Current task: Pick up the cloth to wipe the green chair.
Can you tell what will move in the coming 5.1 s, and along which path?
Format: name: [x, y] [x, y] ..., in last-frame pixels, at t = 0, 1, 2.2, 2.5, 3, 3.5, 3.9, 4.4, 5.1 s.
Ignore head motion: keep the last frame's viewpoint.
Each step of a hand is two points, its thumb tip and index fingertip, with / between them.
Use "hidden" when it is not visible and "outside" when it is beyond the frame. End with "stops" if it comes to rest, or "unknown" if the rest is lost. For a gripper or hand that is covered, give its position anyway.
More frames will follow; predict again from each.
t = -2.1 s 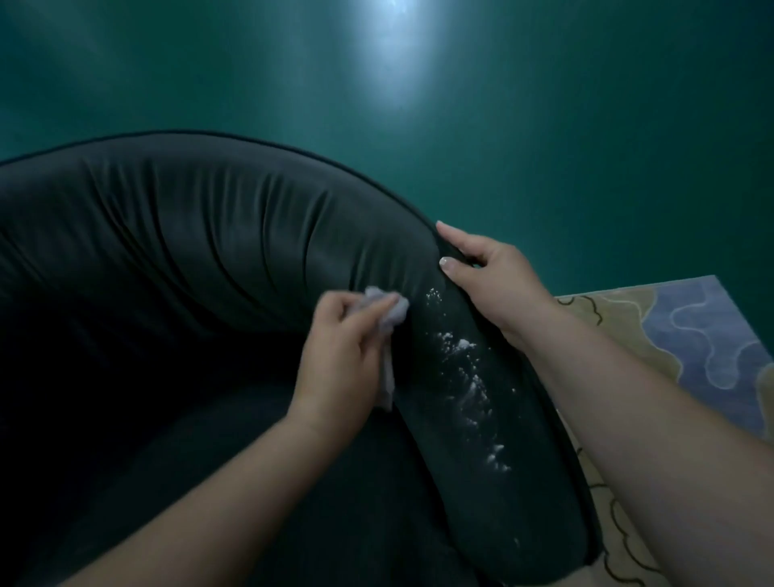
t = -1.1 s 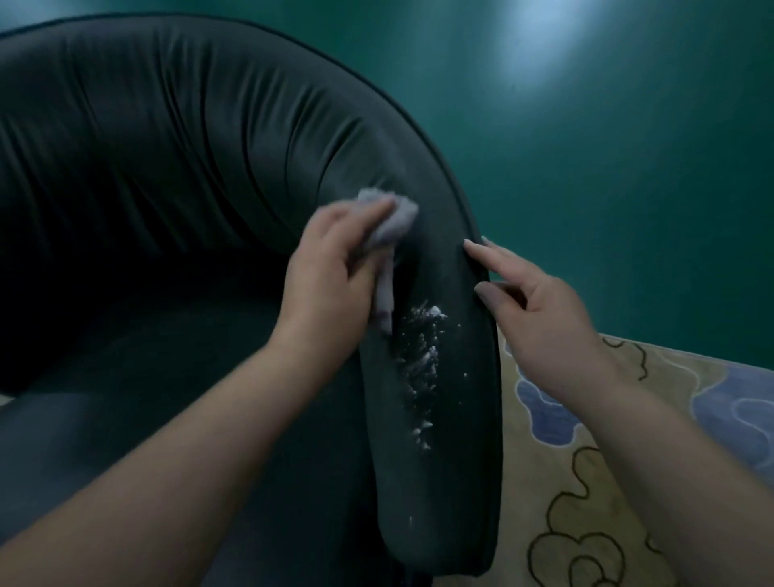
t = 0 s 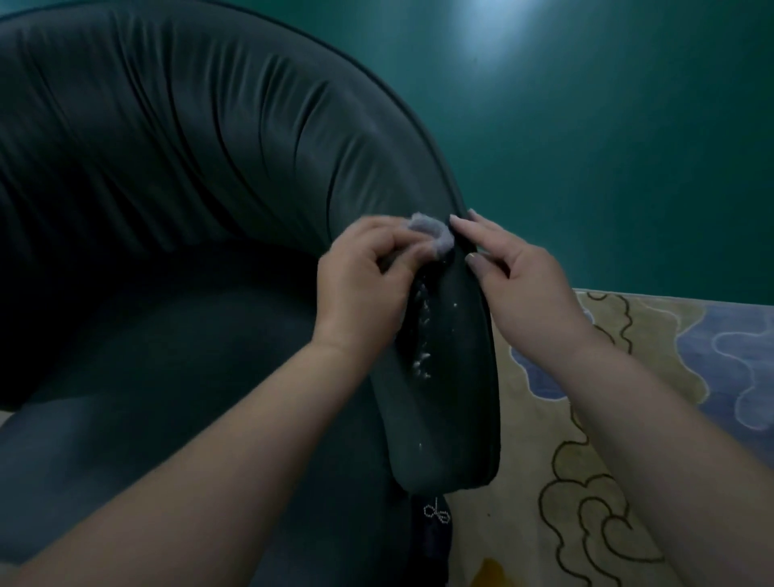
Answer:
small gray cloth: [427, 237] [424, 336] [402, 343] [414, 461] [415, 448] [394, 401] [375, 399] [373, 431] [347, 465]
left hand: [433, 248]/[431, 242] [421, 344]/[428, 316] [399, 351]/[401, 314] [403, 478]/[412, 450] [416, 459]/[417, 444] [394, 407]/[384, 390] [366, 392]/[354, 373] [365, 417]/[361, 406] [354, 454]/[337, 419]
right hand: [469, 257]/[449, 216] [478, 291]/[455, 251] [473, 324]/[469, 273] [476, 340]/[473, 290] [479, 339]/[478, 290] [485, 339]/[484, 289] [485, 339]/[483, 290] [485, 340]/[484, 290] [475, 389]/[490, 322]

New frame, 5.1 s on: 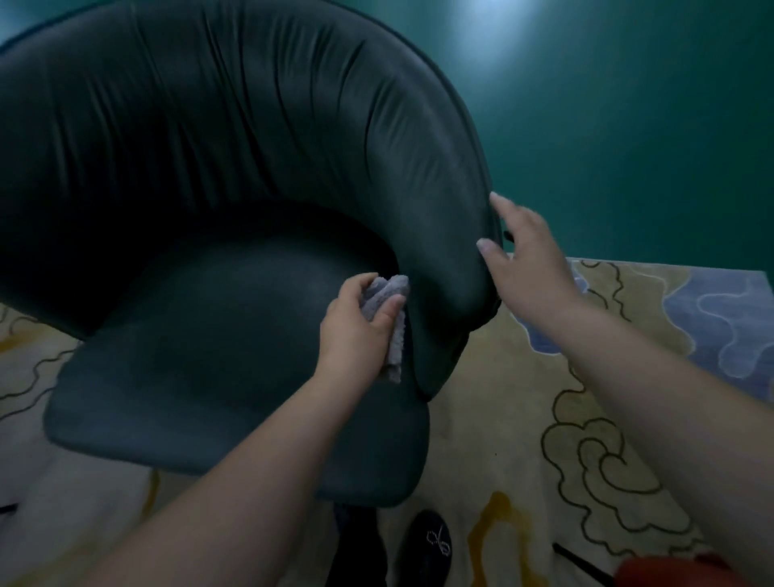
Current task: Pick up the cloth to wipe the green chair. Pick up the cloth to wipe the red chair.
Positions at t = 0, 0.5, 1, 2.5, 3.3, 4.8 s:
small gray cloth: [388, 306] [398, 399] [449, 419] outside outside outside
left hand: [394, 295]/[380, 275] [420, 401]/[407, 367] [481, 433]/[475, 385] unknown
right hand: [483, 236]/[492, 192] [553, 400]/[559, 346] [615, 538]/[646, 481] unknown

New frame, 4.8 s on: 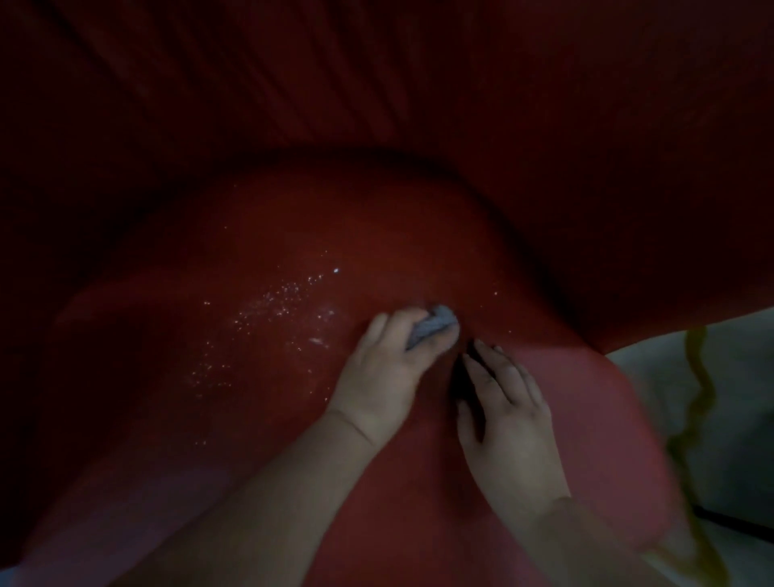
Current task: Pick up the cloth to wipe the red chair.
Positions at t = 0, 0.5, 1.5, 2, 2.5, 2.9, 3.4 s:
small gray cloth: [431, 326] [514, 317] [420, 208] [321, 219] [285, 229] [241, 228] [230, 209]
left hand: [443, 355]/[469, 338] [537, 343]/[513, 318] [437, 203]/[413, 204] [328, 226]/[319, 203] [300, 228]/[289, 221] [261, 224]/[239, 210] [250, 205]/[238, 201]
right hand: [464, 404]/[467, 359] [472, 413]/[473, 372] [463, 380]/[461, 345] [441, 312]/[449, 280] [370, 247]/[380, 216] stops

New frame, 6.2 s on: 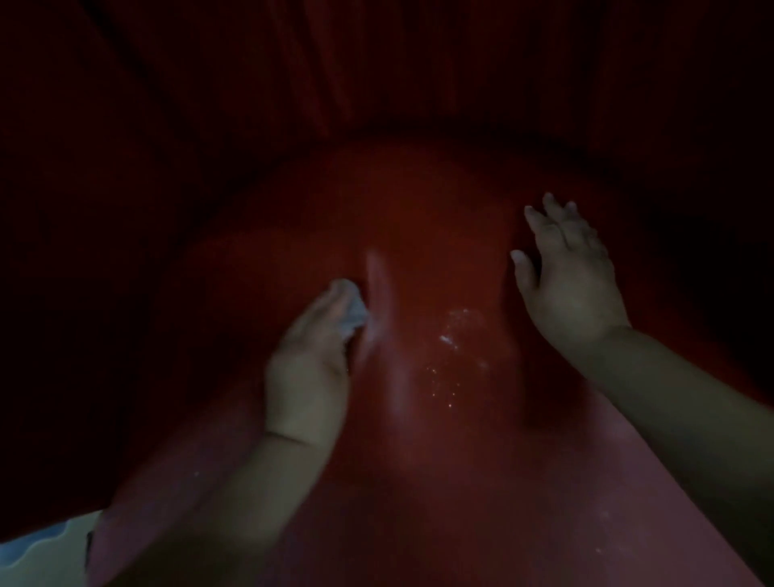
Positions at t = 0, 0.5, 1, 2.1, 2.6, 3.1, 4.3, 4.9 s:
small gray cloth: hidden hidden [457, 366] [471, 380] [504, 289] [654, 317] [229, 370] [197, 430]
right hand: [517, 251]/[531, 209] [513, 320]/[515, 277] [523, 334]/[524, 288] [531, 345]/[531, 298] [601, 420]/[670, 357] [727, 451]/[760, 400] [436, 377]/[438, 323] [406, 386]/[407, 333]

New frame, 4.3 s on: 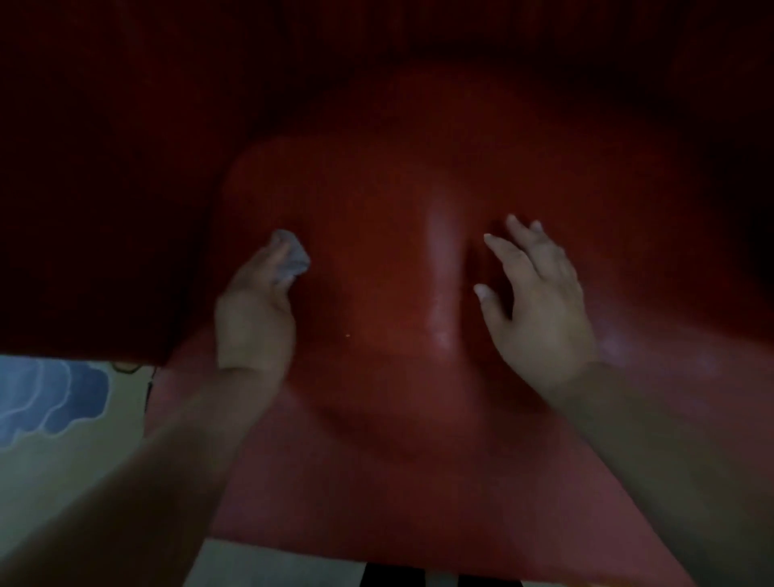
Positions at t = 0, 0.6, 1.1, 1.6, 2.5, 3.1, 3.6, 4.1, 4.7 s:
small gray cloth: [289, 255] [256, 302] [296, 399] [196, 382] [216, 347] outside outside outside outside
left hand: [279, 282]/[279, 248] [249, 325]/[266, 295] [223, 358]/[287, 343] [128, 479]/[136, 437] [37, 493]/[43, 437] unknown
right hand: [482, 285]/[492, 235] [450, 293]/[458, 246] [274, 350]/[273, 310] [190, 419]/[172, 374] [238, 371]/[197, 340] outside outside outside outside

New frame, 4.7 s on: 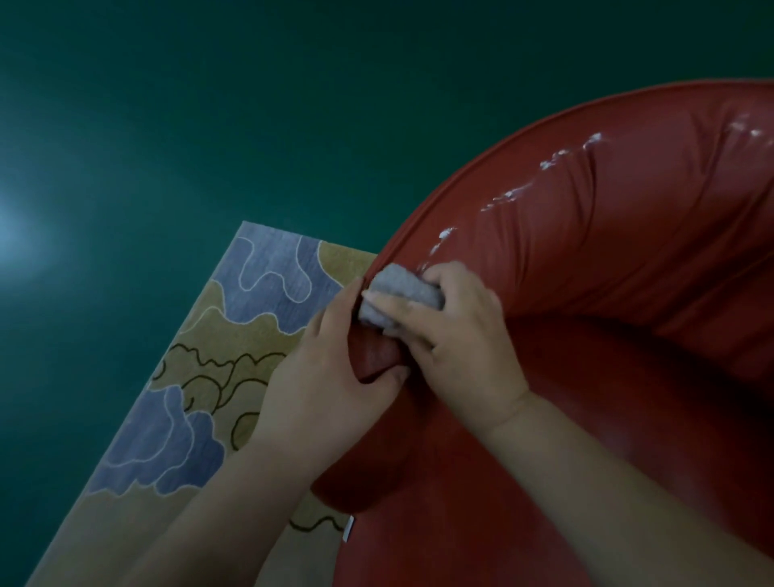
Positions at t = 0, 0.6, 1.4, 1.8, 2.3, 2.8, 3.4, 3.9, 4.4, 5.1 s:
small gray cloth: [400, 298] [491, 205] [478, 208] [521, 186] [548, 218] [574, 189] [589, 141] [603, 180] [605, 200] [618, 142]
left hand: [411, 373]/[368, 275] [443, 333]/[381, 243] [446, 325]/[376, 249] [506, 250]/[445, 159] [523, 257]/[444, 162] [521, 253]/[444, 164] [554, 242]/[511, 143] [557, 234]/[517, 139] [552, 232]/[512, 138] [551, 232]/[515, 138]
right hand: [388, 318]/[372, 286] [474, 222]/[466, 191] [465, 229]/[461, 195] [507, 213]/[503, 181] [535, 235]/[528, 205] [555, 198]/[558, 167] [567, 158]/[580, 130] [579, 203]/[583, 176] [581, 217]/[588, 192] [601, 159]/[615, 120]

